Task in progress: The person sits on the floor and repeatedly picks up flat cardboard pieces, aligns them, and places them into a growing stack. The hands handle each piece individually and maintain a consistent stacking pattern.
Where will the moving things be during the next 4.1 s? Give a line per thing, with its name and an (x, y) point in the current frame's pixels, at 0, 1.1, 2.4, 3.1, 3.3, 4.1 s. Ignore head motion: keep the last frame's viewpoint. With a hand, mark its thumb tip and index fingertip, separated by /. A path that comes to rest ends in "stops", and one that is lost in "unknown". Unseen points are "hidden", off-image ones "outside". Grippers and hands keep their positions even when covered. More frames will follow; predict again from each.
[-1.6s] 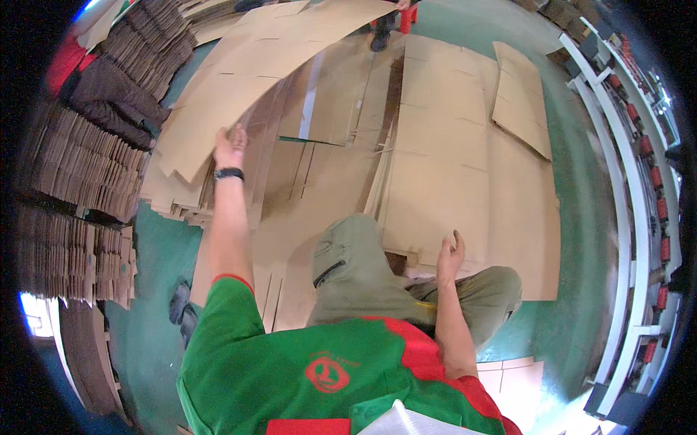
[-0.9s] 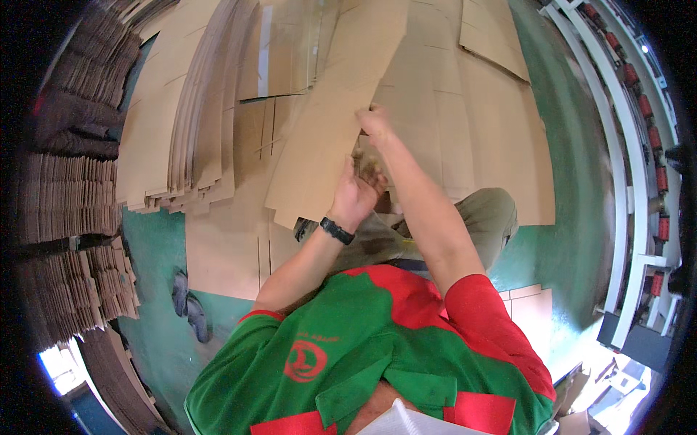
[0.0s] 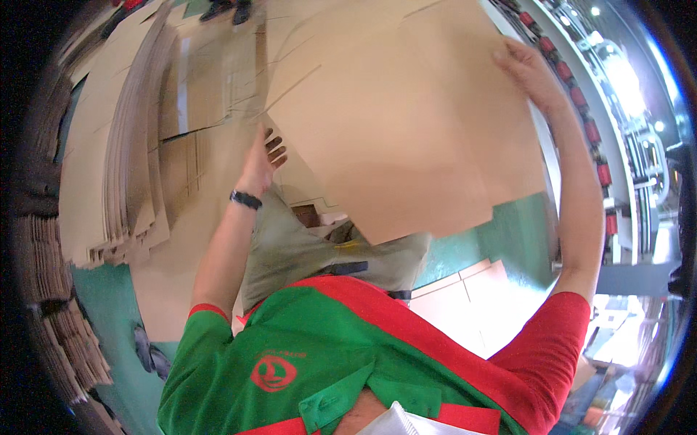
flat slotted cardboard sheet: (403, 114) (526, 288) (427, 338) (466, 305) stops
flat slotted cardboard sheet: (98, 125) (98, 125) (98, 125) (98, 125) (66, 179) (159, 123)
left hand: (263, 126)/(277, 133) (455, 175)/(449, 171) (316, 139)/(318, 134) (122, 243)/(123, 240) (82, 239)/(85, 239) (193, 201)/(182, 208)
right hand: (493, 52)/(482, 42) (603, 307)/(600, 308) (403, 405)/(401, 406) (461, 237)/(465, 234) (450, 195)/(454, 190) (244, 184)/(248, 178)

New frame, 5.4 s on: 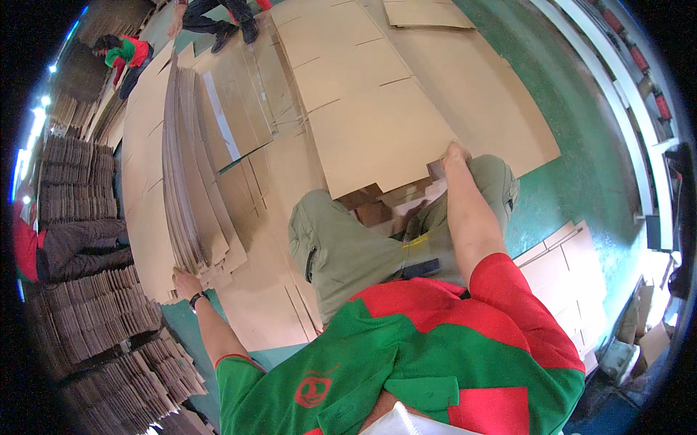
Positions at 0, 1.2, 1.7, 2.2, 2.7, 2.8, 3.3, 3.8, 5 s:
flat slotted cardboard sheet: (145, 163) (259, 124) (348, 92) (365, 102) (368, 102) (369, 102) (367, 94) (360, 91) (360, 91)
left hand: (183, 270)/(174, 268) (308, 225)/(290, 217) (322, 199)/(315, 199) (341, 188)/(326, 192) (342, 184)/(329, 186) (342, 184)/(328, 187) (338, 180)/(328, 181) (252, 202)/(241, 203) (171, 269)/(171, 274)
right hand: (452, 136)/(458, 148) (330, 183)/(325, 180) (448, 116)/(441, 119) (456, 129)/(465, 127) (453, 142)/(461, 135) (454, 141)/(463, 134) (451, 147)/(457, 131) (446, 147)/(449, 131) (451, 147)/(450, 134)

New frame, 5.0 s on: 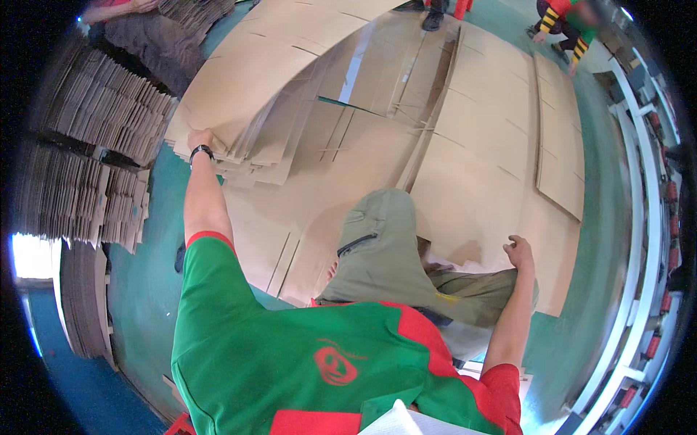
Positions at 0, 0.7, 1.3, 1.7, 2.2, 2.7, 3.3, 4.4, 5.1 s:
flat slotted cardboard sheet: (267, 49) (376, 69) (496, 143) (489, 152) (490, 149) (493, 153) (492, 157) (494, 166) (494, 166)
flat slotted cardboard sheet: hidden (317, 39) (317, 39) (317, 39) (317, 39) (317, 39) (317, 39) (337, 53) (469, 122)
left hand: (209, 131)/(204, 135) (281, 136)/(280, 133) (460, 241)/(456, 239) (384, 194)/(383, 192) (343, 195)/(343, 190) (339, 200)/(339, 194) (302, 194)/(303, 190) (238, 147)/(247, 152) (417, 204)/(421, 210)
right hand: (506, 247)/(511, 237) (485, 235)/(490, 222) (497, 229)/(494, 225) (487, 235)/(485, 234) (481, 237)/(479, 240) (476, 242)/(474, 243) (470, 244)/(470, 245) (458, 231)/(467, 227) (440, 205)/(425, 195)

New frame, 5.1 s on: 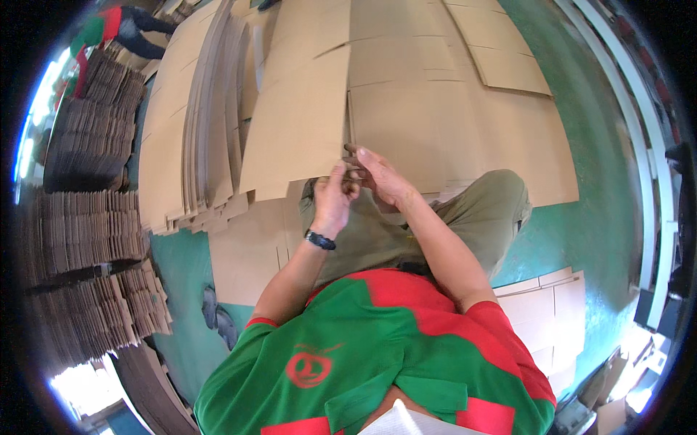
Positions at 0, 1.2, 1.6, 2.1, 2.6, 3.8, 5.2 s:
flat slotted cardboard sheet: (305, 71) (395, 75) (400, 72) (397, 73) (397, 73) (397, 73) hidden
flat slotted cardboard sheet: (169, 109) (169, 109) (169, 109) (169, 109) (169, 109) (175, 78) (394, 86)
left hand: (339, 165)/(348, 168) (360, 153)/(335, 140) (372, 148)/(351, 138) (275, 162)/(271, 159) (181, 210)/(185, 211) (175, 180)/(178, 182) (334, 168)/(319, 168)
right hand: (358, 154)/(348, 152) (476, 150)/(471, 148) (480, 149)/(490, 145) (459, 140)/(470, 133) (453, 142)/(461, 135) (444, 152)/(448, 142) (464, 145)/(459, 143)

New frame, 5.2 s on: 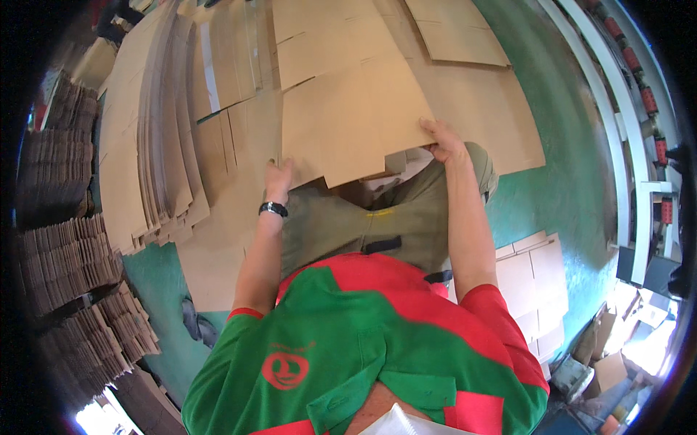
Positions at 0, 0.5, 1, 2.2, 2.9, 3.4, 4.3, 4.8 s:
flat slotted cardboard sheet: (343, 67) (341, 77) (340, 65) (337, 47) stops
flat slotted cardboard sheet: (122, 120) (122, 120) (122, 120) (122, 120) (114, 146) (128, 102) (145, 91) (218, 67)
left hand: (289, 158)/(274, 160) (290, 163)/(283, 162) (297, 164)/(287, 166) (187, 188)/(195, 190) (135, 225)/(143, 231) (142, 217)/(141, 226) (149, 200)/(150, 202) (283, 168)/(283, 166)
right hand: (421, 120)/(416, 119) (420, 126)/(431, 128) (426, 136)/(432, 137) (409, 135)/(418, 122) (409, 140)/(416, 126) (405, 142)/(413, 129) (398, 144)/(404, 129) (300, 134)/(301, 135)

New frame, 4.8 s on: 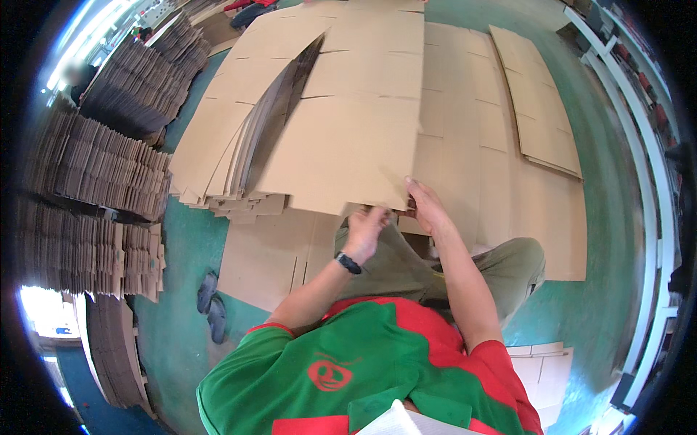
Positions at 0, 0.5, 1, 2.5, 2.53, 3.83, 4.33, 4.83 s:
flat slotted cardboard sheet: (359, 92) (449, 118) (447, 147) (447, 139) (448, 137) (454, 116) hidden hidden
flat slotted cardboard sheet: (229, 92) (229, 92) (229, 92) (229, 92) (229, 92) (294, 84) (442, 113) (467, 138)
left hand: (382, 205)/(381, 203) (358, 184)/(348, 177) (384, 202)/(372, 199) (380, 206)/(373, 199) (381, 205)/(374, 198) (277, 184)/(281, 185) (418, 214)/(420, 219) (377, 195)/(377, 198)
right hand: (408, 183)/(404, 184) (487, 200)/(484, 195) (495, 216)/(497, 218) (487, 229)/(496, 230) (487, 229)/(495, 230) (467, 220)/(474, 203) (480, 191)/(475, 189) (516, 216)/(511, 212)

